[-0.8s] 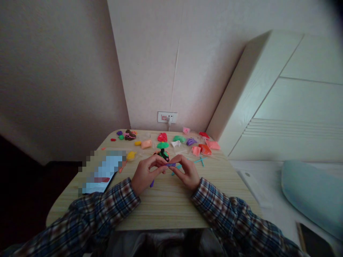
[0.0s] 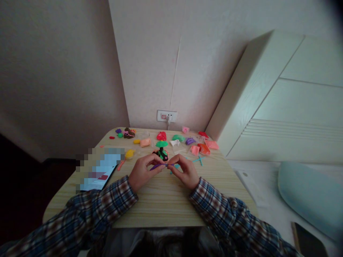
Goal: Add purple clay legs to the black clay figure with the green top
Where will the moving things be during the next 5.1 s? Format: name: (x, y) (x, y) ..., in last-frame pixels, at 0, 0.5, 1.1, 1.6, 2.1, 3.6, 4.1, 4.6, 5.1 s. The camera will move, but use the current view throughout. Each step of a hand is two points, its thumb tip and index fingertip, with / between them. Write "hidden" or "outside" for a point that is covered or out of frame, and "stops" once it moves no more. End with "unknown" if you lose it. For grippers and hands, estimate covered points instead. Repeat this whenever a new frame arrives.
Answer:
long purple clay strip: (162, 166) (165, 163) (168, 163) (163, 162) (160, 159) (162, 181) (167, 178) (168, 178) (167, 175)
left hand: (165, 166)/(163, 166) (164, 166)/(163, 163) (164, 164)/(162, 163) (163, 164)/(161, 161) (162, 163)/(161, 159) (172, 171)/(170, 171) (173, 174)/(173, 171) (171, 174)/(173, 173) (171, 175)/(173, 174)

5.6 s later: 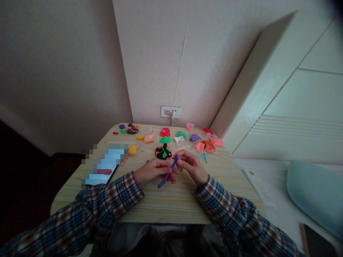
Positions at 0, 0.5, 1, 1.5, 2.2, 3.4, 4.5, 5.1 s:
long purple clay strip: (169, 173) (172, 174) (168, 174) (168, 174) (167, 182) (168, 180) (175, 171) (179, 157)
left hand: (175, 171)/(177, 174) (176, 173)/(180, 172) (175, 170)/(175, 174) (176, 170)/(176, 173) (175, 175)/(174, 176) (177, 170)/(179, 176) (177, 172)/(181, 174) (171, 166)/(171, 161)
right hand: (177, 161)/(175, 159) (178, 160)/(177, 161) (181, 157)/(176, 157) (182, 157)/(175, 158) (177, 163)/(173, 163) (176, 166)/(172, 163) (180, 157)/(178, 159) (194, 147)/(193, 150)

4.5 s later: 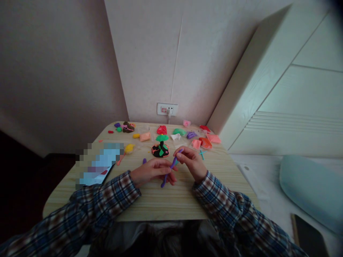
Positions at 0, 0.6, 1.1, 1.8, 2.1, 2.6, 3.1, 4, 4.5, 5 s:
long purple clay strip: (171, 169) (176, 155) (170, 160) (165, 160) (164, 169) (161, 178) (158, 177) (166, 179) (163, 173) (164, 172)
left hand: (174, 170)/(177, 171) (168, 164)/(168, 159) (164, 157)/(165, 156) (165, 158)/(164, 155) (165, 160)/(165, 152) (165, 163)/(162, 163) (170, 170)/(168, 169) (174, 174)/(174, 172) (171, 163)/(169, 170) (171, 165)/(171, 170)
right hand: (176, 154)/(175, 156) (190, 144)/(189, 147) (180, 149)/(178, 155) (168, 165)/(169, 172) (166, 171)/(167, 175) (173, 156)/(170, 163) (176, 159)/(170, 155) (175, 158)/(173, 157) (176, 161)/(172, 156) (175, 163)/(170, 158)

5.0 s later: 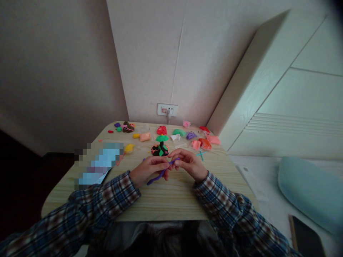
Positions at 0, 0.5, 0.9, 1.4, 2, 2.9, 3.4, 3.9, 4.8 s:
long purple clay strip: (163, 172) (163, 173) (168, 165) (171, 174) (163, 176) (163, 180) stops
teal plastic clay knife: (174, 164) (174, 164) (174, 164) (174, 164) (174, 164) (174, 164) (178, 162) (178, 155) (172, 172)
left hand: (171, 166)/(171, 170) (173, 167)/(170, 173) (164, 174)/(165, 165) (169, 196)/(172, 189) (169, 199)/(169, 198) (155, 172)/(159, 170) (156, 189)/(168, 179) (155, 191)/(167, 182) (154, 191)/(166, 181)
right hand: (175, 163)/(170, 158) (172, 164)/(172, 163) (178, 158)/(179, 159) (172, 158)/(171, 154) (160, 162)/(164, 157) (171, 159)/(163, 157) (183, 160)/(182, 159) (182, 154)/(182, 156) (177, 171)/(179, 175)

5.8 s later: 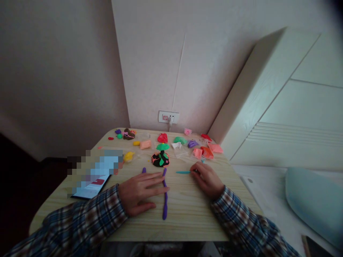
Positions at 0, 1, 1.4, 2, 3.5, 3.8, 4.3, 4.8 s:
long purple clay strip: (166, 196) (160, 205) (161, 204) (165, 204) (173, 202) (172, 202) (168, 199) (163, 198)
short purple clay strip: hidden (177, 181) (178, 180) (176, 185) (190, 182) stops
left hand: (154, 206)/(169, 190) (148, 227)/(165, 210) (148, 224)/(165, 209) (153, 225)/(169, 209) (164, 216)/(178, 206) (164, 216)/(178, 207) (166, 233)/(179, 201) (151, 191)/(154, 194)
right hand: (192, 171)/(190, 173) (180, 197)/(167, 180) (181, 201)/(169, 179) (178, 199)/(167, 175) (193, 191)/(184, 169) (192, 191)/(182, 172) (194, 190)/(183, 172) (170, 219)/(161, 190)

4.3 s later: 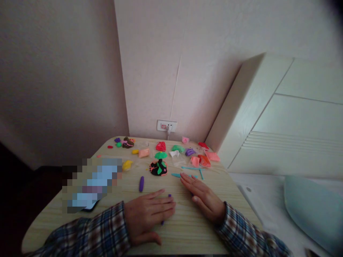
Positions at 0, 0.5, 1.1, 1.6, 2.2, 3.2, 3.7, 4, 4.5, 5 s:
long purple clay strip: (166, 209) (162, 209) (155, 211) (168, 214) (165, 205) (166, 207) (158, 207) (156, 206) (156, 206) (164, 208)
left hand: (164, 246)/(178, 211) (150, 200)/(153, 204) (149, 195)/(149, 200) (149, 195)/(147, 201) (149, 192)/(147, 200) (151, 194)/(146, 201) (150, 190)/(147, 197) stops
right hand: (192, 199)/(181, 181) (169, 230)/(159, 200) (165, 235)/(155, 201) outside/(160, 217) outside/(153, 219) outside/(151, 223) (168, 240)/(157, 206) (167, 235)/(157, 205) (168, 227)/(156, 200) (173, 220)/(162, 196)

